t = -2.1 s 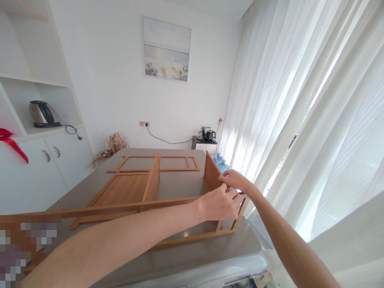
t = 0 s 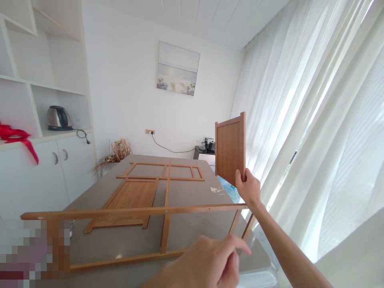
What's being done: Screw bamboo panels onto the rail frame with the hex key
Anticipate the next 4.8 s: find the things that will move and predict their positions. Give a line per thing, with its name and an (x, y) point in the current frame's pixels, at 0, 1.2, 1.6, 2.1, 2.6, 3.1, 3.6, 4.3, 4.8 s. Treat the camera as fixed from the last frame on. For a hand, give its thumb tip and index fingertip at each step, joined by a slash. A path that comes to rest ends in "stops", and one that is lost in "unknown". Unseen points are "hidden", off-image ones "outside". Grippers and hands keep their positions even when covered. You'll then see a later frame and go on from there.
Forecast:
solid bamboo shelf panel: (230, 150) (212, 140) (223, 150) (231, 165) (230, 182) (227, 186) (227, 189) (224, 187) (223, 185)
left hand: (227, 261)/(245, 252) (207, 126)/(202, 143) (217, 143)/(217, 154) (217, 197)/(225, 198) (247, 212)/(248, 219) (244, 217)/(246, 220) (242, 216)/(246, 221) (242, 214)/(246, 219) (242, 213)/(244, 218)
right hand: (239, 172)/(240, 181) (240, 169)/(247, 161) (250, 155)/(248, 166) (239, 157)/(238, 160) (230, 174)/(232, 173) (229, 180)/(232, 178) (230, 178)/(233, 176) (227, 184)/(228, 182) (227, 187)/(229, 186)

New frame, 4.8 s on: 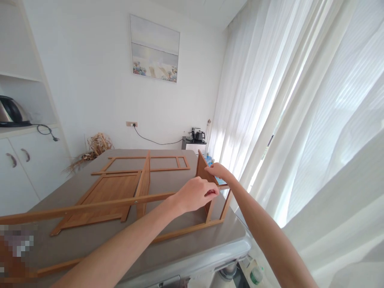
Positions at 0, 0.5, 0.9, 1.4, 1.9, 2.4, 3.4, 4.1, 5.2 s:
left hand: (215, 194)/(218, 199) (220, 192)/(220, 196) (221, 192)/(221, 196) (221, 190)/(222, 195) (222, 190)/(223, 195) (220, 188)/(221, 193) (221, 188)/(220, 192) (218, 188)/(222, 194) (218, 187)/(214, 195)

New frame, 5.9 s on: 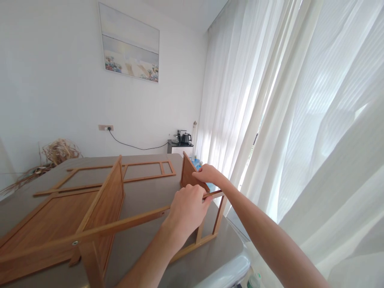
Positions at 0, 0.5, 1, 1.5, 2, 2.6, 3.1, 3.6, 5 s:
solid bamboo shelf panel: (190, 174) (186, 174) (185, 176) (189, 175) (185, 174) (185, 175) (184, 175) hidden (181, 175)
small black hex key: hidden hidden hidden (224, 206) (223, 209) (222, 203) (222, 204) (229, 204) (214, 200)
left hand: (209, 195)/(202, 207) (210, 197)/(210, 193) (210, 196)/(209, 199) (210, 198)/(213, 197) (209, 199)/(213, 188) (209, 199)/(214, 193) (208, 197)/(213, 196) unknown
right hand: (196, 175)/(202, 179) (195, 178)/(202, 182) (219, 186)/(219, 192) (213, 200)/(214, 202) (214, 201)/(213, 199) (211, 201)/(215, 200) (214, 202)/(215, 199) (232, 203)/(229, 200) (220, 204)/(215, 202)

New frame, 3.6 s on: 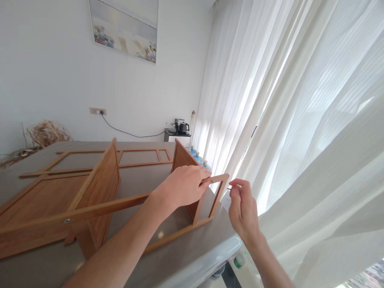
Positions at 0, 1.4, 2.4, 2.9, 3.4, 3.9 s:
small black hex key: (230, 189) (215, 185) stops
right hand: (233, 188)/(230, 185) (221, 189)/(215, 187) (218, 190)/(214, 188) (216, 187)/(208, 190) (222, 192)/(216, 188) (222, 192)/(216, 187)

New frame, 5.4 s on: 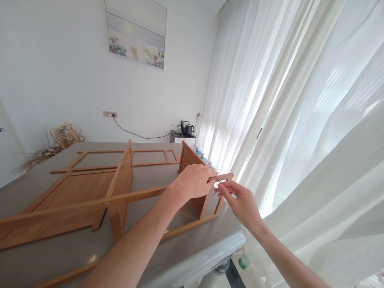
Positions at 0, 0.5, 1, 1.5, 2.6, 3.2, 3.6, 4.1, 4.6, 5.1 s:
right hand: (220, 186)/(218, 188) (224, 189)/(222, 189) (228, 188)/(223, 183) (231, 188)/(223, 183) (225, 188)/(223, 190) (226, 188)/(222, 188) (229, 188)/(223, 186) (221, 185)/(219, 190) (222, 191)/(221, 191) (226, 189)/(222, 188)

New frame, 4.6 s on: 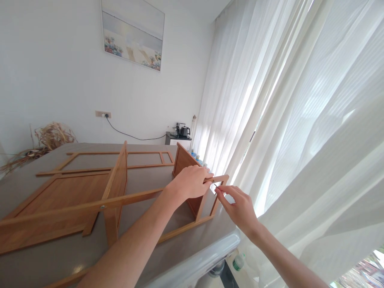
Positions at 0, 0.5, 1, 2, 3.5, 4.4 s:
right hand: (218, 192)/(216, 193) (221, 190)/(217, 190) (223, 189)/(217, 188) (220, 191)/(218, 193) (228, 186)/(220, 186) (215, 191)/(214, 196)

